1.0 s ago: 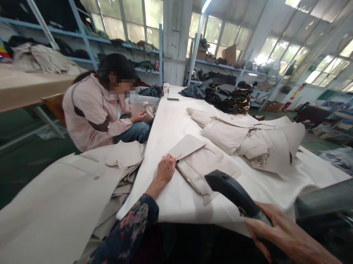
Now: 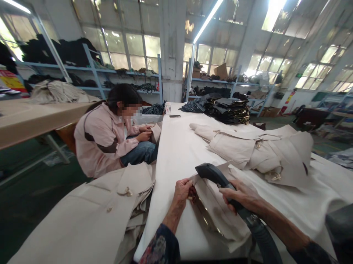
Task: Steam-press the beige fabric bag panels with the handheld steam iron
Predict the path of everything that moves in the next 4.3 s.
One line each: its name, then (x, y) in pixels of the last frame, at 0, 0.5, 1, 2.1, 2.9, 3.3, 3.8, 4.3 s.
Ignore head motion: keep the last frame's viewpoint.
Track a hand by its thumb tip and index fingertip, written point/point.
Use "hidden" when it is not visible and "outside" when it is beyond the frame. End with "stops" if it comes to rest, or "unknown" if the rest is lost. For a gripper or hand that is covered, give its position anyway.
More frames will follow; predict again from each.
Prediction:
black handheld steam iron: (221, 181) (225, 199) (283, 215) (280, 222) (342, 237) (348, 251) (306, 221) (313, 205)
beige bag panel with flap and clasp: (216, 205) (223, 210) (253, 230) (260, 245) (275, 244) (266, 238) (267, 235) (265, 226)
left hand: (195, 180)/(195, 185) (199, 183)/(199, 189) (214, 205)/(221, 200) (220, 225)/(226, 216) (238, 216)/(236, 216) (249, 195)/(249, 202) (259, 196)/(262, 198) (250, 190)/(252, 188)
right hand: (221, 191)/(227, 200) (224, 210)/(232, 221) (287, 232)/(299, 254) (279, 233)/(295, 254) (338, 250)/outside outside (303, 228)/(309, 243) (306, 213)/(314, 228)

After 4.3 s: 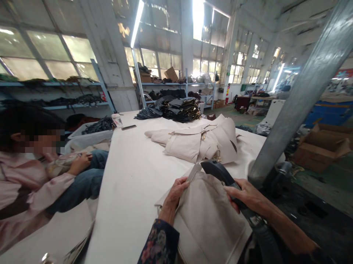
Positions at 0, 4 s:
beige bag panel with flap and clasp: (203, 213) (137, 172)
left hand: (192, 183)/(196, 180) (179, 222)/(180, 226)

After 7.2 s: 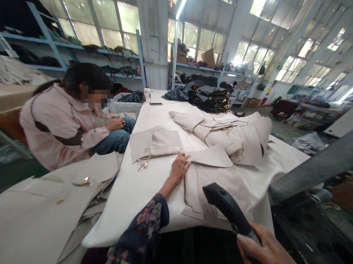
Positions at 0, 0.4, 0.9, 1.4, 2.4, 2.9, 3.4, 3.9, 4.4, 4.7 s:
black handheld steam iron: (231, 208) (210, 187) (212, 169) (200, 182) (249, 219) (256, 231) (267, 252) outside outside hidden
beige bag panel with flap and clasp: (214, 180) (213, 184) (204, 193) (208, 192) (216, 193) (219, 190) (234, 209) outside outside outside
left hand: (189, 162)/(191, 157) (189, 162)/(189, 167) (189, 161)/(186, 167) (189, 159)/(185, 167) (187, 165)/(186, 177) (204, 174)/(203, 171) (214, 204)/(210, 201) outside/(192, 244) outside outside
right hand: (234, 232)/(243, 250) (210, 198)/(215, 210) (208, 173)/(209, 182) (197, 186)/(199, 198) (254, 248)/outside unknown

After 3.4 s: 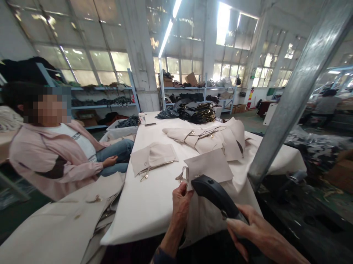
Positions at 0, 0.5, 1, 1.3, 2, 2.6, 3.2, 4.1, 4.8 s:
black handheld steam iron: (220, 198) (240, 236) outside (229, 256) (235, 215) (243, 193) (242, 203) (244, 200) (223, 204)
beige bag panel with flap and clasp: (210, 187) (203, 225) (212, 263) outside (182, 232) (171, 208) (172, 189) (164, 131) (165, 180)
left hand: (195, 186)/(194, 186) (186, 227)/(183, 217) (189, 259)/(190, 249) outside/(190, 251) (160, 238)/(156, 229) (146, 213)/(142, 207) (151, 186)/(148, 180) (159, 153)/(156, 154) (173, 197)/(179, 192)
right hand: (224, 219)/(230, 233) outside outside outside (241, 238)/(253, 261) (241, 205)/(246, 217) (245, 218)/(253, 236) (247, 216)/(256, 236) (226, 221)/(236, 236)

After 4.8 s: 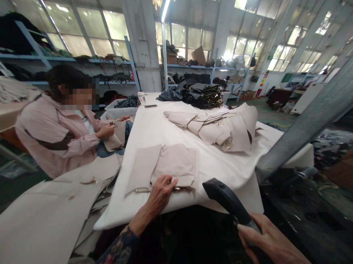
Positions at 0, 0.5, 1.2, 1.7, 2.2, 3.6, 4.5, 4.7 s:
black handheld steam iron: (231, 202) (206, 183) (205, 180) (195, 186) (164, 192) (160, 193) (184, 175) (189, 170)
beige bag panel with flap and clasp: (164, 167) (157, 169) (158, 169) (161, 168) (163, 165) (160, 166) (162, 167) (162, 168)
left hand: (172, 186)/(178, 181) (173, 187)/(178, 182) (173, 187)/(177, 183) (150, 174)/(145, 177) (144, 174)/(142, 180) (141, 174)/(135, 182) (145, 176)/(142, 185) (143, 180)/(142, 186)
right hand: (234, 224)/(244, 240) (207, 190)/(213, 202) (205, 189)/(212, 200) (198, 206)/(209, 216) (169, 208)/(173, 212) (163, 210)/(168, 216) unknown

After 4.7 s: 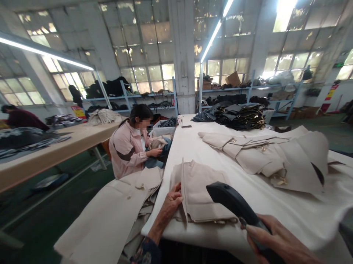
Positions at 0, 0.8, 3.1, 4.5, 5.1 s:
black handheld steam iron: (234, 202) (209, 172) hidden hidden hidden
beige bag panel with flap and clasp: (201, 191) (200, 199) (196, 169) (209, 181) (211, 180)
left hand: (184, 198)/(183, 205) (181, 201)/(179, 207) (182, 169)/(184, 167) (200, 187)/(203, 196) (205, 191)/(208, 192)
right hand: (243, 223)/(252, 245) (204, 170)/(206, 177) unknown

